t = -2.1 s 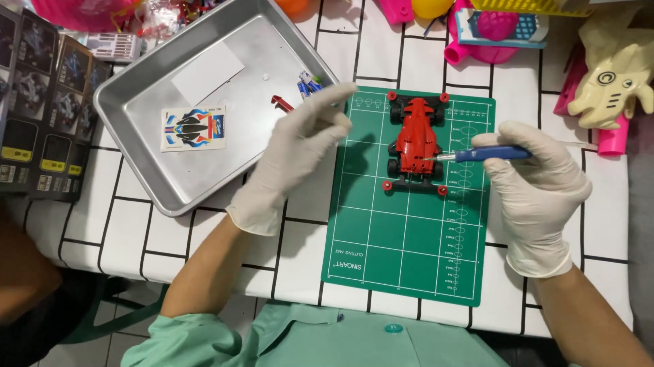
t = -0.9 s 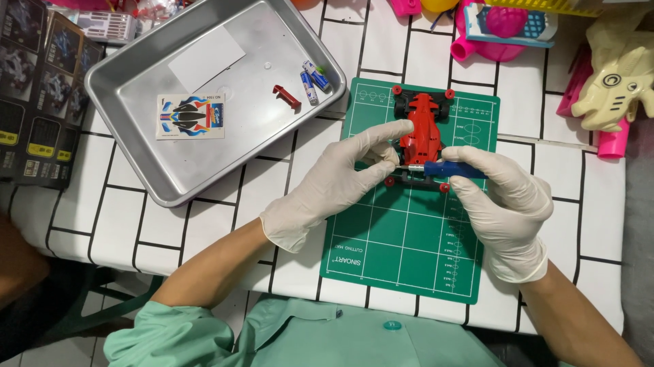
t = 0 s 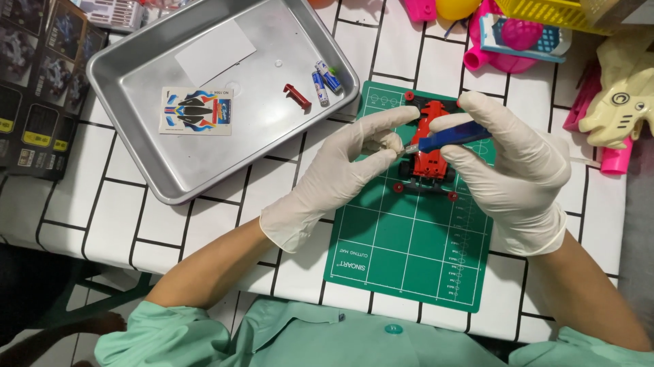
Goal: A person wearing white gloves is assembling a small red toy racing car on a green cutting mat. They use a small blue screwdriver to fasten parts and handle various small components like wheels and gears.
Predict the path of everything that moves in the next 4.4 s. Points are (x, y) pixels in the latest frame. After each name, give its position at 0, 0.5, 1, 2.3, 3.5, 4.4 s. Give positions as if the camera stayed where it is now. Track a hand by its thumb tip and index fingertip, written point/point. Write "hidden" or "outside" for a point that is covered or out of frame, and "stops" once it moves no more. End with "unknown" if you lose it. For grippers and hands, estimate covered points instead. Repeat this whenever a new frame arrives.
small blue screwdriver: (448, 138) (454, 134) (479, 90) (439, 75) (429, 76) (429, 70)
left hand: (396, 150)/(413, 111) (395, 149)/(412, 109) (385, 142)/(396, 110) (409, 171)/(425, 137) stops
right hand: (443, 144)/(473, 96) (451, 139)/(484, 92) (469, 91)/(500, 46) (441, 72)/(441, 48) (435, 72)/(426, 44) (422, 72)/(421, 40)

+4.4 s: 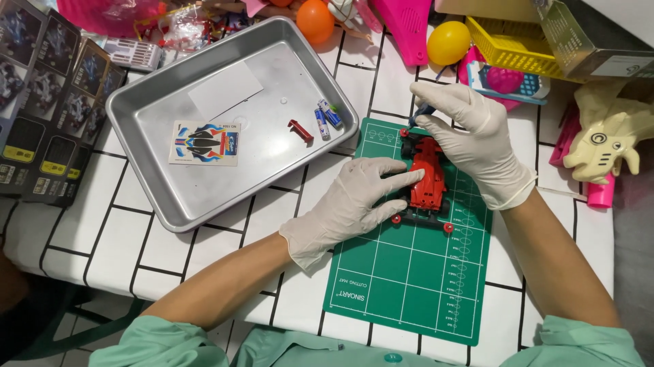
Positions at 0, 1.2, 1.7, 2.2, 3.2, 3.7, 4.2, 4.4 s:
small blue screwdriver: (422, 112) (419, 115) (453, 109) (545, 147) (540, 156) (514, 176) (463, 205) (463, 204)
left hand: (405, 204)/(422, 172) (405, 204)/(420, 173) (395, 176)/(402, 151) (241, 91)/(248, 87) (245, 90)/(249, 96) (381, 168)/(397, 107) (402, 197)/(422, 149) (404, 197)/(423, 148)
right hand: (416, 114)/(415, 87) (405, 122)/(406, 90) (448, 111)/(460, 84) (546, 147)/(564, 131) (541, 156)/(555, 144) (514, 179)/(535, 155) (469, 211)/(479, 184) (470, 211)/(478, 185)

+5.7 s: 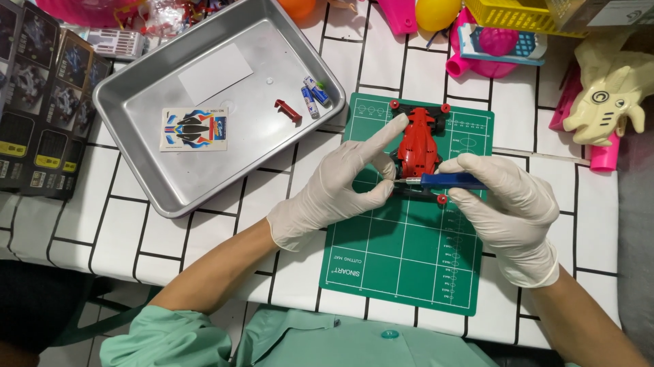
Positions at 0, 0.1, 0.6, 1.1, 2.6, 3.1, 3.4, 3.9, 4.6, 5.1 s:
small blue screwdriver: (441, 180) (442, 180) (445, 182) (448, 178) (482, 81) (474, 86) (471, 88) stops
left hand: (391, 177)/(401, 122) (392, 176)/(400, 124) (389, 177)/(398, 127) (387, 175)/(396, 129) (407, 209)/(417, 149) stops
right hand: (449, 187)/(465, 157) (449, 187)/(470, 155) (450, 192)/(475, 158) (455, 187)/(480, 151) (482, 82)/(497, 44) (472, 87)/(481, 56) (469, 89)/(477, 58) (461, 90)/(469, 64) (460, 85)/(471, 63) (458, 85)/(469, 56)

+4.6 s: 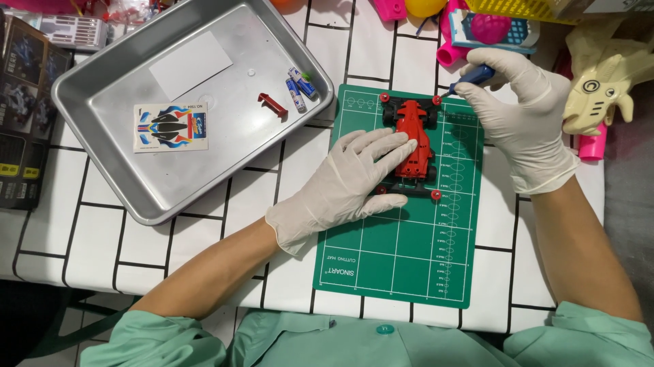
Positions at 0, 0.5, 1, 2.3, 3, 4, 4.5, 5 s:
small blue screwdriver: (469, 79) (466, 79) (466, 80) (462, 83) (466, 84) (475, 91) (472, 94) (469, 91)
right hand: (457, 79)/(469, 55) (455, 79)/(468, 48) (462, 79)/(465, 52) (462, 80)/(468, 50) (466, 85)/(473, 50) (456, 105)/(480, 75) (452, 103)/(470, 75) (452, 105)/(463, 75)

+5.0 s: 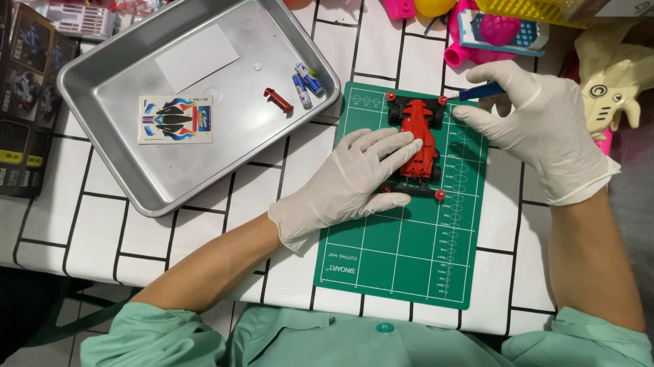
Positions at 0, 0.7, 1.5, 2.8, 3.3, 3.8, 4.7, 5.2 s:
small blue screwdriver: (477, 92) (477, 98) (494, 92) (337, 135) (288, 112) (255, 112) hidden hidden
red toy car spoiler: (278, 100) (278, 100) (278, 100) (278, 100) (278, 100) (278, 100) (287, 102) (316, 95)
left hand: (409, 204)/(418, 143) (410, 203)/(418, 142) (405, 177)/(406, 126) (346, 123)/(340, 74) (305, 101)/(311, 70) (264, 120)/(278, 105) (289, 115)/(291, 98) (312, 114)/(311, 64)
right hand: (459, 105)/(472, 76) (459, 105)/(482, 86) (491, 87)/(488, 73) (490, 146)/(492, 129) (496, 141)/(494, 126) (495, 139)/(490, 128) (495, 140)/(489, 130) (492, 144)/(485, 132)

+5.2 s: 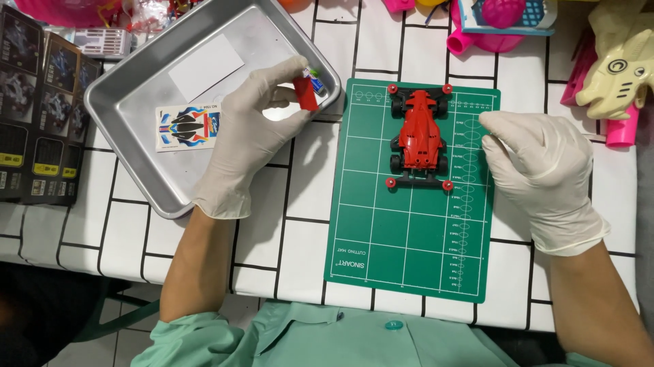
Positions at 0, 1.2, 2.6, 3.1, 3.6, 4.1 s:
red toy car spoiler: (306, 94) (419, 162) (422, 154) (423, 154) (425, 154) (419, 155)
left hand: (308, 113)/(302, 64) (401, 165)/(412, 138) (412, 164)/(425, 147) (415, 166)/(428, 147) (415, 156)/(425, 147) (415, 157)/(421, 147)
right hand: (493, 130)/(485, 119) (431, 161)/(428, 154) (437, 149)/(428, 149) (434, 152)/(431, 153) (431, 154)/(428, 155) (428, 155)/(427, 155)

